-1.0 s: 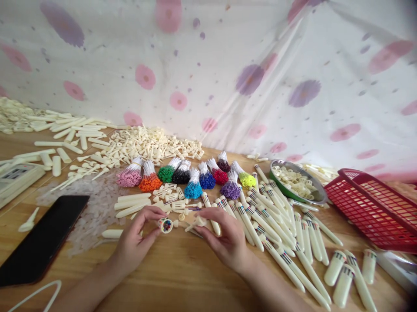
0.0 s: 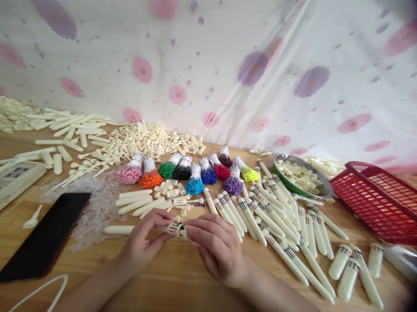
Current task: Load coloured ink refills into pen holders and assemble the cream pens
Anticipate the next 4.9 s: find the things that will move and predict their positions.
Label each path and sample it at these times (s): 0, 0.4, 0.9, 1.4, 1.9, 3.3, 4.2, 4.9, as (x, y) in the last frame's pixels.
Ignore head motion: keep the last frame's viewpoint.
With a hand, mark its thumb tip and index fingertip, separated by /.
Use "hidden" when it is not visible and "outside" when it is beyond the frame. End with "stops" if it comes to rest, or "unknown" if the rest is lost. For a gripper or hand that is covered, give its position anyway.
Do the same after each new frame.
cream multicolour pen: (168, 229) (172, 233) (176, 227) (182, 224) (185, 223) (193, 237) stops
cream plunger cap with stem: (184, 232) (190, 229) (199, 217) (205, 209) (200, 203) (199, 206) (201, 205) (203, 203)
left hand: (167, 230)/(169, 227) (170, 236)/(175, 228) (173, 228)/(181, 227) (172, 219)/(171, 243) (185, 233)/(179, 238) (190, 244)/(196, 249) (190, 240)/(197, 249) (190, 240)/(196, 251)
right hand: (193, 241)/(185, 231) (194, 222)/(199, 236) (194, 210)/(195, 227) (207, 198)/(209, 212) (208, 192)/(209, 212) (207, 207)/(189, 203) (202, 222)/(191, 198) (214, 196)/(188, 199)

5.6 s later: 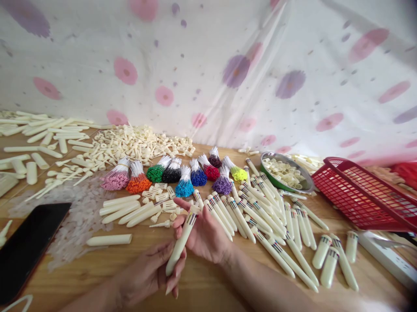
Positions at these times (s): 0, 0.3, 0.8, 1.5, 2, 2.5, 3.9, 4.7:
cream multicolour pen: (180, 244) (180, 242) (183, 248) (180, 238) (255, 176) hidden hidden hidden
cream pen barrel: hidden hidden hidden hidden hidden hidden (144, 230) (155, 234)
cream pen barrel: (109, 240) (109, 240) (109, 240) (109, 240) (109, 240) (109, 240) (101, 255) (104, 253)
left hand: (176, 245)/(184, 257) (176, 246)/(184, 258) (181, 249)/(187, 261) (176, 245)/(178, 253) (167, 224)/(170, 219) (154, 214)/(158, 210) (154, 221)/(160, 214) (157, 234)/(163, 221)
right hand: (206, 205)/(176, 202) (188, 227)/(175, 204) (200, 201)/(183, 204) (195, 209)/(185, 213) (245, 172)/(244, 176) (227, 180)/(236, 195) (171, 148)/(172, 145) (182, 226)/(179, 217)

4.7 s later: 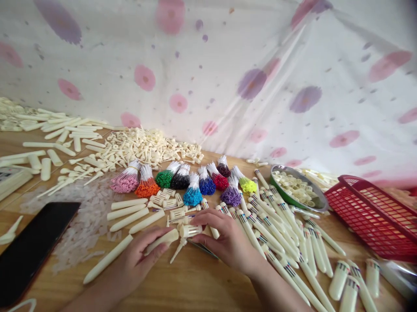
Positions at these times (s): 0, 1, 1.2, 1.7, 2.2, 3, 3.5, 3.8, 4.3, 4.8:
cream pen barrel: (162, 242) (164, 249) (164, 251) (168, 256) (168, 259) (174, 264) (175, 257) (174, 255) (174, 252) (179, 280)
cream slotted refill holder: (190, 231) (187, 240) (186, 243) (187, 244) (185, 246) (187, 248) (187, 245) (188, 245) (190, 242) (195, 258)
left hand: (165, 242)/(170, 229) (167, 249)/(176, 238) (167, 252)/(176, 240) (172, 251)/(178, 255) (174, 247)/(174, 271) (178, 251)/(181, 276) (176, 254)/(183, 263) (174, 259)/(182, 247) (180, 254)/(181, 253) (181, 266)/(178, 291)
right hand: (194, 238)/(190, 228) (189, 238)/(189, 240) (190, 240)/(190, 244) (191, 242)/(191, 244) (186, 253)/(184, 243) (190, 241)/(196, 249) (190, 236)/(197, 245) (189, 235)/(197, 245) (187, 228)/(197, 239) (195, 242)/(207, 253)

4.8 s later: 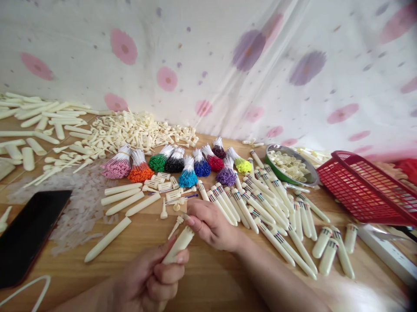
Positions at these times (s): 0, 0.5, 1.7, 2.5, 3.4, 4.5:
cream pen barrel: (173, 253) (172, 243) (175, 240) (173, 240) (175, 234) (180, 239)
cream slotted refill holder: (188, 233) (184, 225) (190, 221) (186, 221) (187, 224) (192, 223)
left hand: (175, 241)/(173, 262) (176, 232)/(172, 252) (178, 227)/(179, 250) (177, 227)/(175, 251) (180, 234)/(180, 241) (182, 228)/(172, 256)
right hand: (187, 219)/(200, 228) (191, 221)/(188, 222) (187, 219)/(193, 218) (187, 217)/(188, 222) (184, 205)/(199, 221) (188, 205)/(204, 219)

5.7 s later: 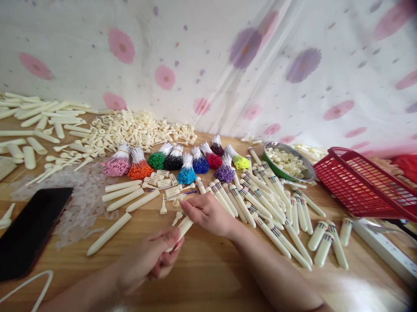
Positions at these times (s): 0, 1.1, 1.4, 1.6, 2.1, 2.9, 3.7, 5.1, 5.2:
cream pen barrel: (179, 232) (177, 229) (175, 237) (175, 237) (167, 227) (153, 210) (148, 219) (147, 213) (146, 211)
cream slotted refill holder: (189, 221) (188, 221) (185, 227) (184, 227) (174, 226) (157, 210) (166, 193) (167, 153) (164, 154)
left hand: (184, 226)/(173, 249) (188, 232)/(182, 236) (184, 235)/(167, 253) (184, 235)/(170, 252) (154, 229)/(167, 223) (146, 211)/(150, 211) (147, 224)/(147, 231) (154, 209)/(153, 214) (150, 206)/(151, 213)
right hand: (182, 204)/(200, 215) (181, 205)/(198, 217) (178, 210)/(198, 220) (176, 213)/(195, 223) (171, 235)/(175, 228) (164, 217)/(170, 215) (185, 204)/(185, 208) (166, 158)/(167, 149) (166, 162)/(166, 150)

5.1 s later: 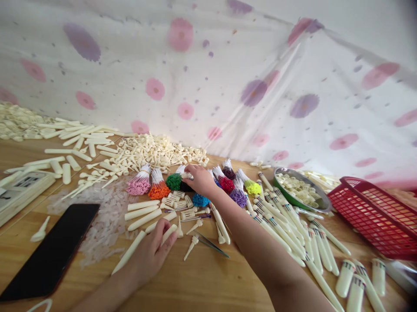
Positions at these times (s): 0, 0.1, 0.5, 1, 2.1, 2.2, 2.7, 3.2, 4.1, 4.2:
cream pen barrel: (167, 235) (166, 233) (167, 233) (172, 237) (172, 239) (172, 238) (178, 238) (179, 238) (184, 242) (184, 243)
cream slotted refill holder: (188, 214) (188, 214) (184, 216) (195, 224) (192, 228) (192, 228) (195, 228) (196, 227) (197, 231) (197, 231)
left hand: (175, 231)/(171, 236) (171, 227)/(170, 235) (173, 227)/(172, 232) (179, 237)/(182, 230) (179, 239)/(182, 231) (179, 239)/(183, 231) (180, 241)/(183, 232) (180, 241)/(184, 235) (187, 242)/(182, 259) (187, 242)/(183, 258)
right hand: (184, 180)/(185, 170) (184, 184)/(184, 172) (188, 218)/(187, 217) (198, 228)/(198, 219) (194, 232)/(196, 226) (193, 231)/(198, 227) (192, 230)/(205, 236) (192, 231)/(196, 226) (194, 227)/(199, 236) (194, 227)/(200, 236)

